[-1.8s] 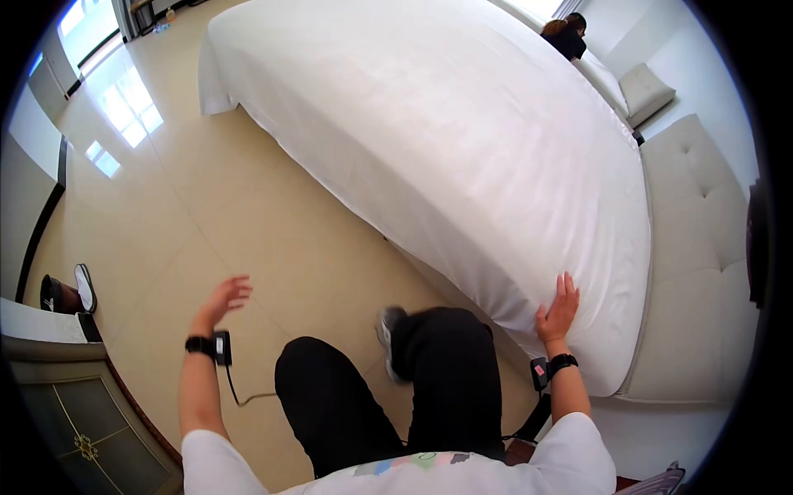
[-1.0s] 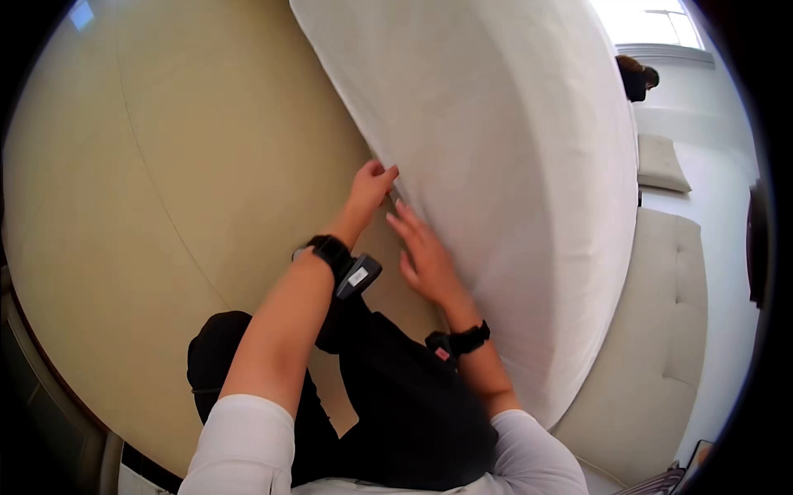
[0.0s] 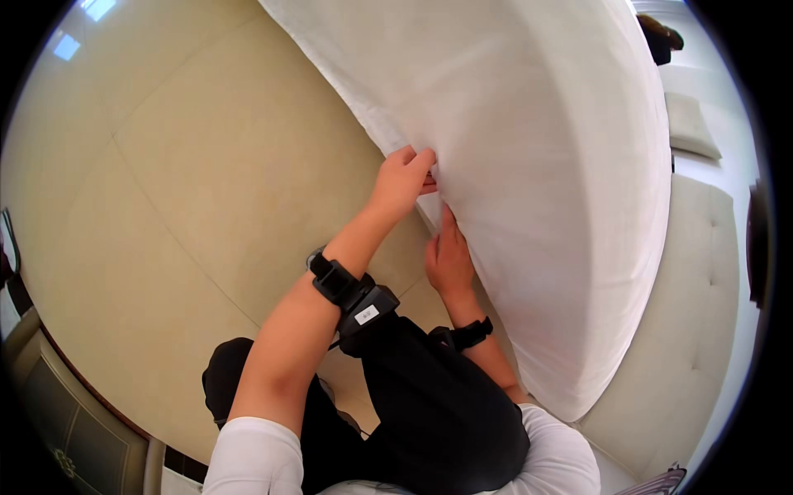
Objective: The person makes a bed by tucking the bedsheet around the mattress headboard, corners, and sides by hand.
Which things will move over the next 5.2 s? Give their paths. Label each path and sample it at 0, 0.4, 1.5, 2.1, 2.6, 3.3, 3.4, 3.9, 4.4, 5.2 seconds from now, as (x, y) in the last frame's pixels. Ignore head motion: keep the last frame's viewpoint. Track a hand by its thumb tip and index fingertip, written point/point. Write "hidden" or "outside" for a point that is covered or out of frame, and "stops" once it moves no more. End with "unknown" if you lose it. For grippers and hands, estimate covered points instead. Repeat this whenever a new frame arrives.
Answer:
white bedsheet: (539, 167) (536, 175) (504, 153) (490, 171) (481, 158) (468, 169) (472, 169) (469, 178) (491, 184) (474, 19)
left hand: (432, 151)/(439, 158) (426, 187)/(441, 180) (427, 157)/(450, 138) (412, 157)/(433, 134) (403, 129)/(432, 121) (388, 130)/(422, 127) (397, 132)/(436, 127) (396, 141)/(431, 137) (420, 149)/(453, 144) (144, 257)/(155, 235)
right hand: (439, 235)/(450, 200) (436, 229)/(449, 200) (439, 224)/(447, 214) (443, 254)/(452, 246) (447, 263)/(450, 252) (452, 258)/(453, 247) (448, 260)/(448, 250) (453, 252)/(455, 239) (414, 299)/(407, 278) (551, 157)/(495, 81)

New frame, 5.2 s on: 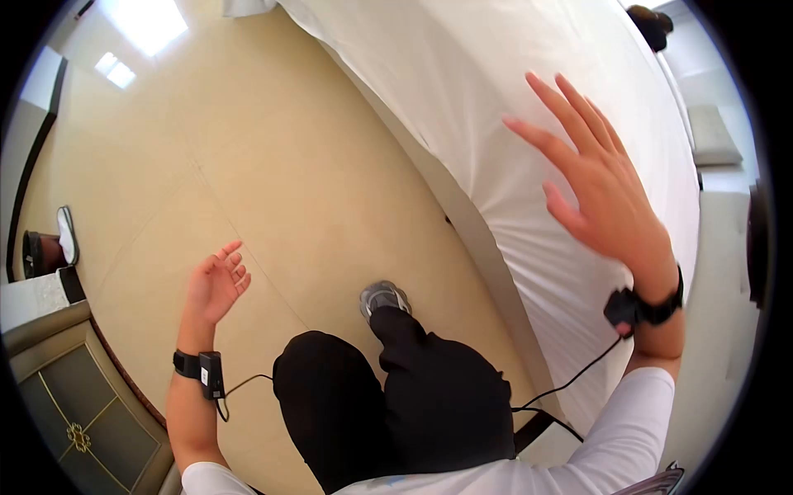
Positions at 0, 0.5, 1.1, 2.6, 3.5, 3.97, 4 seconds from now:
white bedsheet: (520, 80) (520, 80) (520, 80) (522, 173) (516, 171) stops
left hand: (224, 260)/(238, 243) (317, 178)/(337, 175) (311, 163)/(318, 167) (397, 162)/(394, 162) (390, 173)/(386, 169) (388, 166)/(385, 163) (389, 167)/(386, 163)
right hand: (575, 178)/(528, 124) (505, 156)/(486, 124) (428, 266)/(414, 253) (429, 259)/(419, 226) (407, 266)/(407, 230) (402, 246)/(390, 207) (401, 245)/(390, 204)

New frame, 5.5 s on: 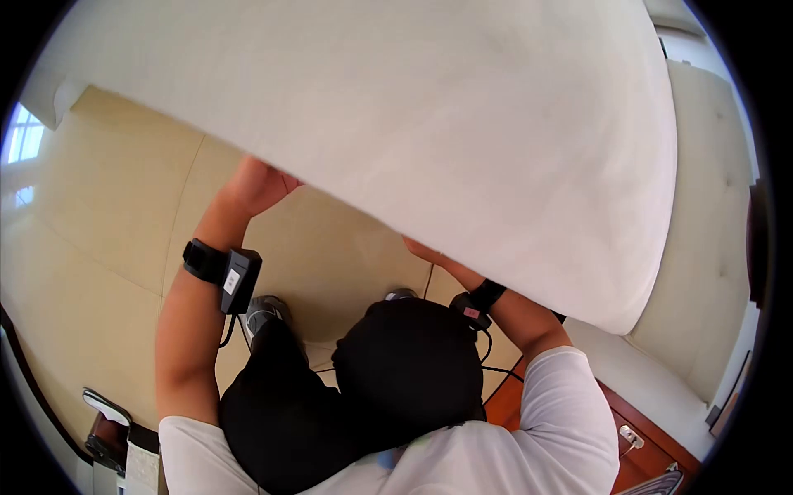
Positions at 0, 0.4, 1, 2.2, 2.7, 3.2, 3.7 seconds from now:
white bedsheet: (428, 105) (398, 136) (444, 103) (423, 118) (443, 121) (481, 108) (481, 108)
left hand: (289, 131)/(321, 124) (239, 144)/(273, 129) (251, 144)/(288, 130) (270, 145)/(298, 130) (272, 137)/(297, 122) (443, 266)/(473, 259) (437, 247)/(460, 228)
right hand: (413, 221)/(397, 186) (429, 244)/(418, 207) (469, 261)/(462, 225) (464, 259)/(455, 228) (402, 259)/(382, 237) (355, 182)/(337, 184) (407, 201)/(395, 182)

